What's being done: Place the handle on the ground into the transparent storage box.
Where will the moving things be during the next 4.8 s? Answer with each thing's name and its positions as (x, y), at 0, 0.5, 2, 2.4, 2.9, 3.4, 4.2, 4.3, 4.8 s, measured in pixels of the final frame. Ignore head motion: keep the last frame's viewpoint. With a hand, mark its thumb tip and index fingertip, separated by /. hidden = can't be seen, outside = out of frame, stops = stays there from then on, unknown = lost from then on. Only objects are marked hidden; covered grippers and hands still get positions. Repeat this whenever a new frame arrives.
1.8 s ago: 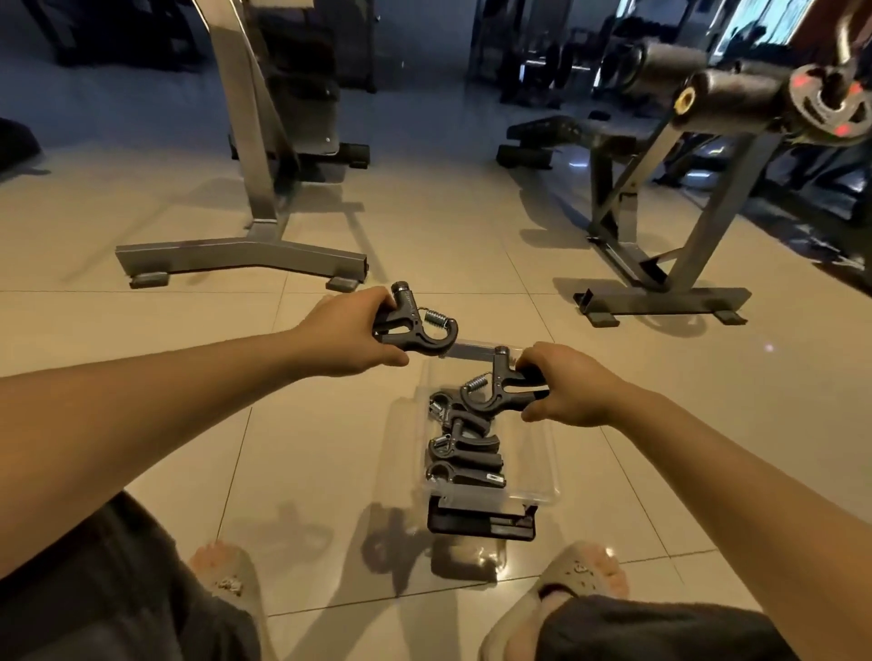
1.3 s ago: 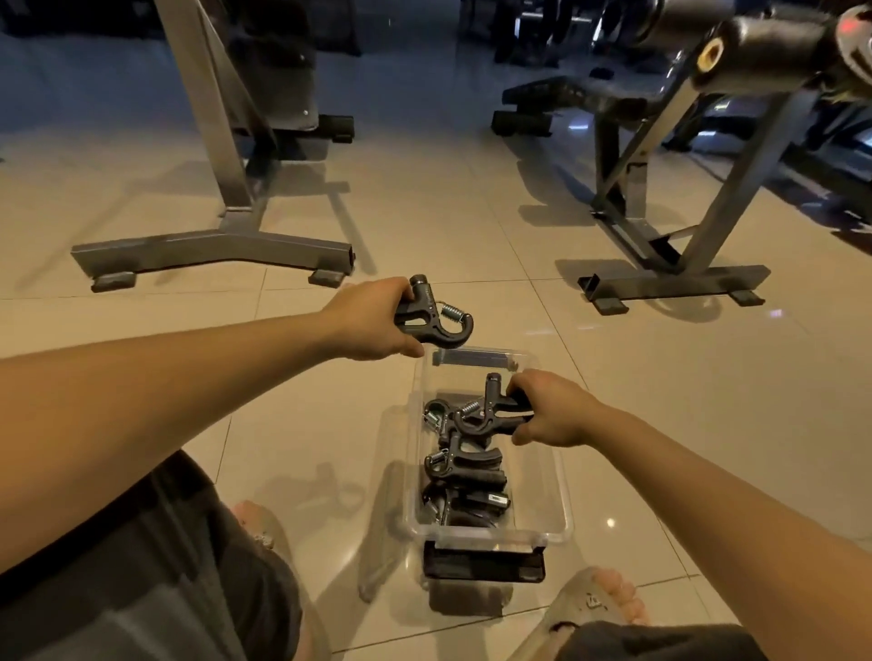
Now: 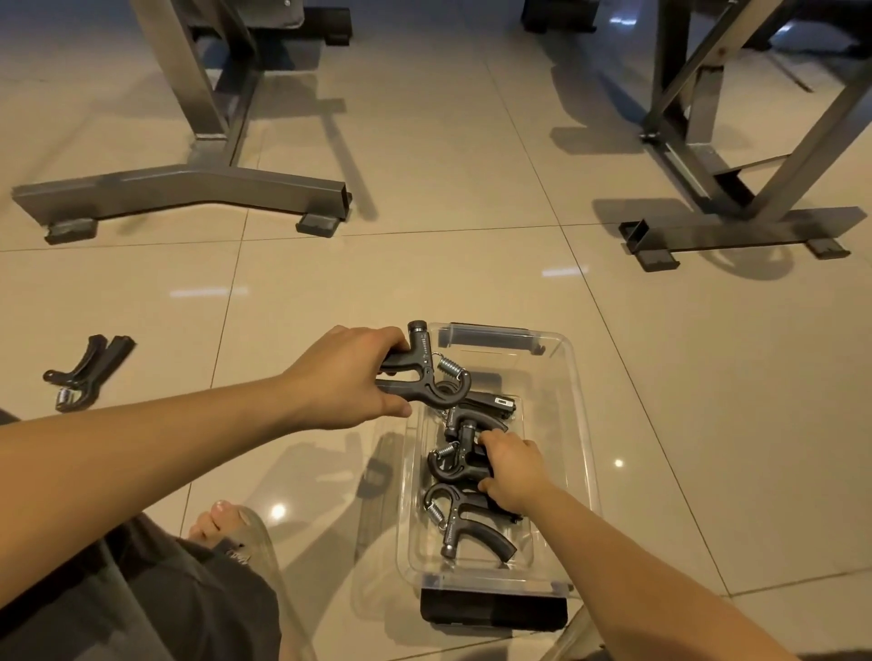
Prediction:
black hand grip strengthener: (425, 372) (429, 352) (458, 327) (479, 356) (459, 398) (458, 403) (458, 399) (463, 413) (463, 413)
left hand: (418, 406)/(405, 356) (428, 384)/(406, 338) (418, 296)/(412, 296) (444, 414)/(418, 356) (429, 465)/(429, 353) (427, 467)/(431, 352) (424, 469)/(430, 356) (420, 461)/(423, 353) (142, 426)/(151, 321)
right hand: (480, 480)/(479, 446) (477, 393)/(475, 390) (456, 358)/(467, 301) (494, 386)/(495, 349) (477, 408)/(471, 379) (477, 427)/(475, 379) (472, 405)/(474, 367) (468, 388)/(472, 354) (219, 362)/(233, 301)

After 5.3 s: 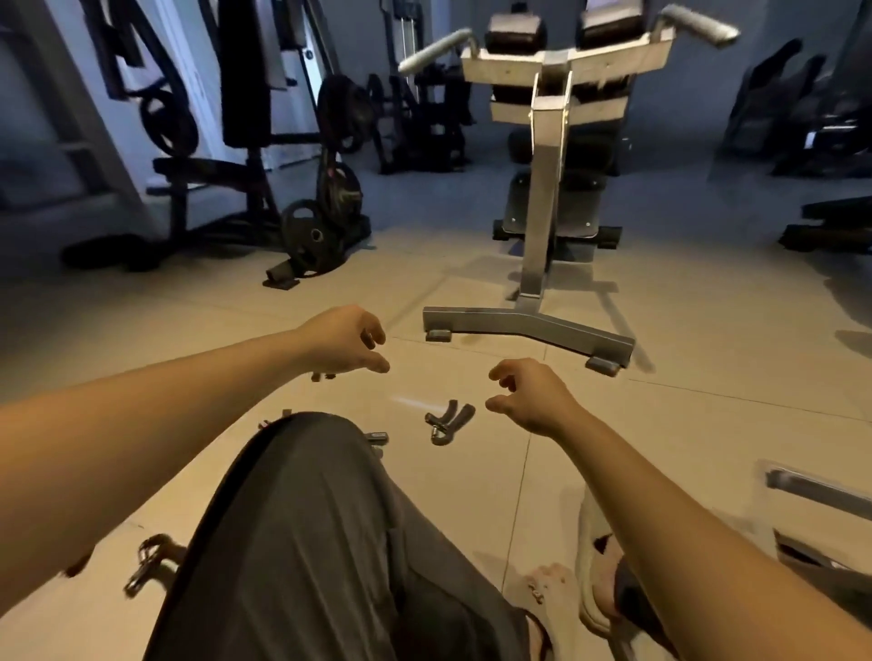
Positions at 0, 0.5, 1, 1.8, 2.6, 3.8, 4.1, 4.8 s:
black hand grip strengthener: (448, 423) (448, 423) (446, 424) (454, 432) (461, 352) outside outside outside
black hand grip strengthener: (373, 439) (373, 439) (356, 432) (366, 410) (382, 316) (713, 438) (857, 491) (868, 510)
left hand: (391, 367)/(384, 341) (337, 398)/(326, 395) (385, 436)/(366, 440) (380, 426)/(352, 414) (390, 343)/(367, 295) (704, 517)/(662, 410) (842, 570)/(802, 449) (845, 552)/(830, 483)
right hand: (485, 400)/(489, 373) (442, 397)/(441, 385) (454, 411)/(442, 397) (455, 432)/(458, 416) (462, 370)/(472, 349) outside outside outside

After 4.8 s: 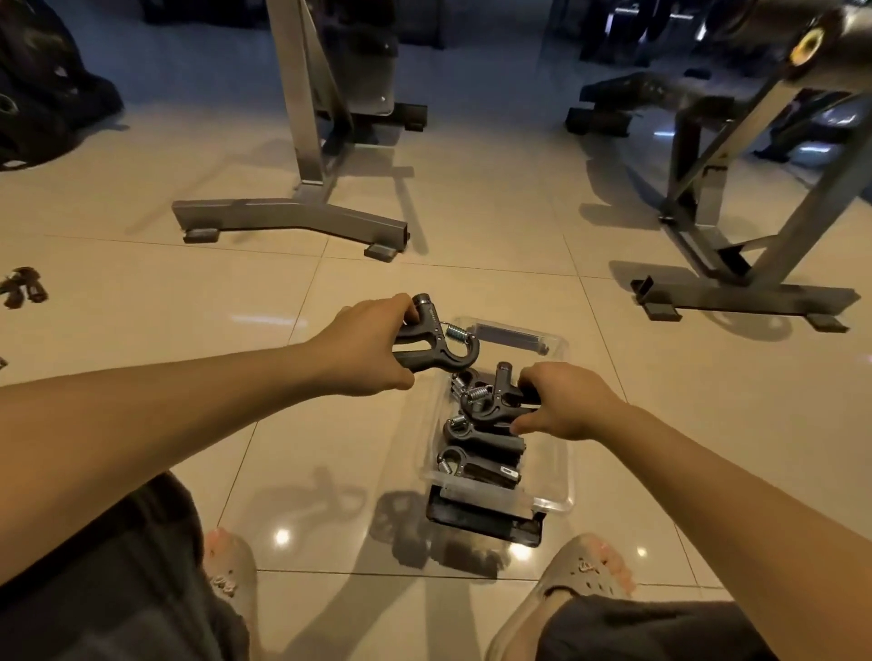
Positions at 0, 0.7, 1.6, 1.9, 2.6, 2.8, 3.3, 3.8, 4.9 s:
black hand grip strengthener: (501, 398) (497, 335) (477, 419) stops
black hand grip strengthener: (435, 341) (421, 314) (410, 345) (410, 344) (414, 317) (423, 323) (452, 367) (434, 317) (469, 458)
left hand: (413, 378)/(417, 323) (402, 352)/(399, 310) (388, 383)/(389, 345) (388, 382)/(390, 344) (411, 353)/(395, 315) (434, 363)/(409, 328) (435, 326)/(430, 334) (395, 302)/(399, 311) (433, 475)/(438, 385)
right hand: (504, 426)/(523, 399) (500, 360)/(515, 339) (477, 436)/(487, 409) (478, 438)/(486, 409) (443, 320)/(448, 325) (451, 320)/(457, 320) (427, 327)/(425, 329) (434, 344)/(441, 304) (473, 475)/(481, 447)

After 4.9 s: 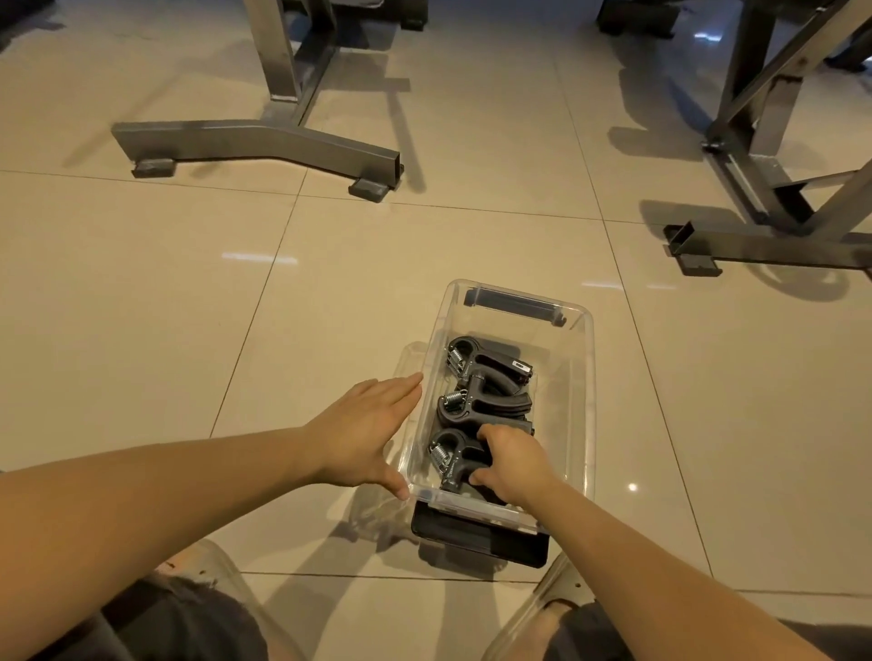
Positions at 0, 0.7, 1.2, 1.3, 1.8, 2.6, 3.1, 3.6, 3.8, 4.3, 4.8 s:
left hand: (417, 493)/(426, 375) (417, 494)/(425, 376) (377, 414)/(371, 348) (335, 407)/(328, 342) outside outside outside outside outside outside outside
right hand: (468, 474)/(478, 438) (476, 473)/(480, 440) (458, 368)/(466, 351) (421, 349)/(428, 330) outside outside outside outside outside outside (7, 267)/(18, 252)

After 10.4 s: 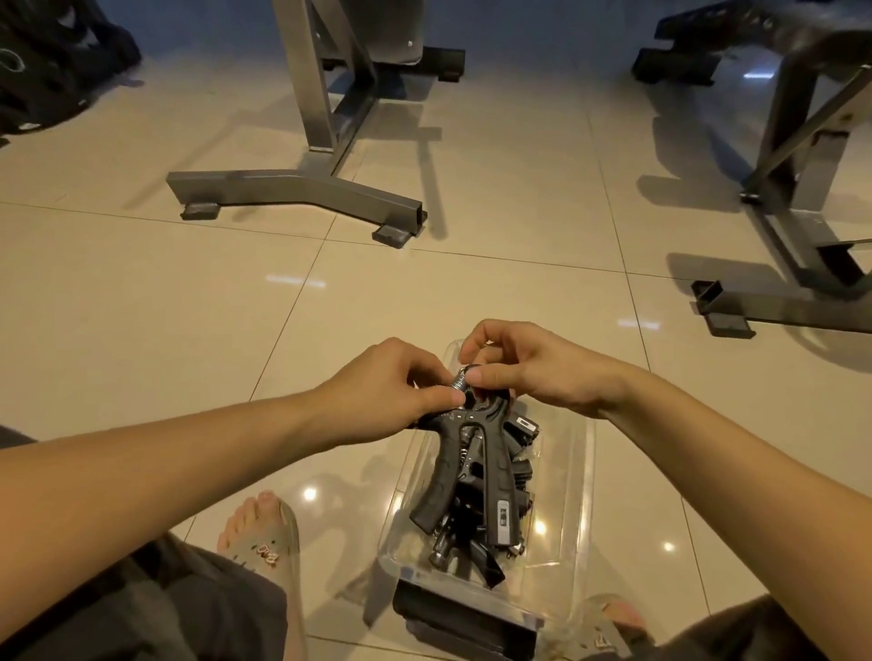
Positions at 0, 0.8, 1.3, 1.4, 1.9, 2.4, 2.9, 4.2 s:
black hand grip strengthener: (470, 447) (443, 370) (475, 468) (471, 486) (454, 525) (452, 526) (427, 556) hidden
left hand: (464, 392)/(457, 398) (420, 348)/(409, 368) (406, 514)/(429, 424) (405, 516)/(431, 416) (404, 514)/(431, 410) (405, 513)/(432, 416) (288, 471)/(297, 410) outside
right hand: (468, 377)/(465, 366) (433, 408)/(461, 349) (483, 491)/(494, 455) (485, 512)/(498, 479) (463, 547)/(467, 508) (462, 539)/(468, 495) (359, 442)/(374, 408) outside

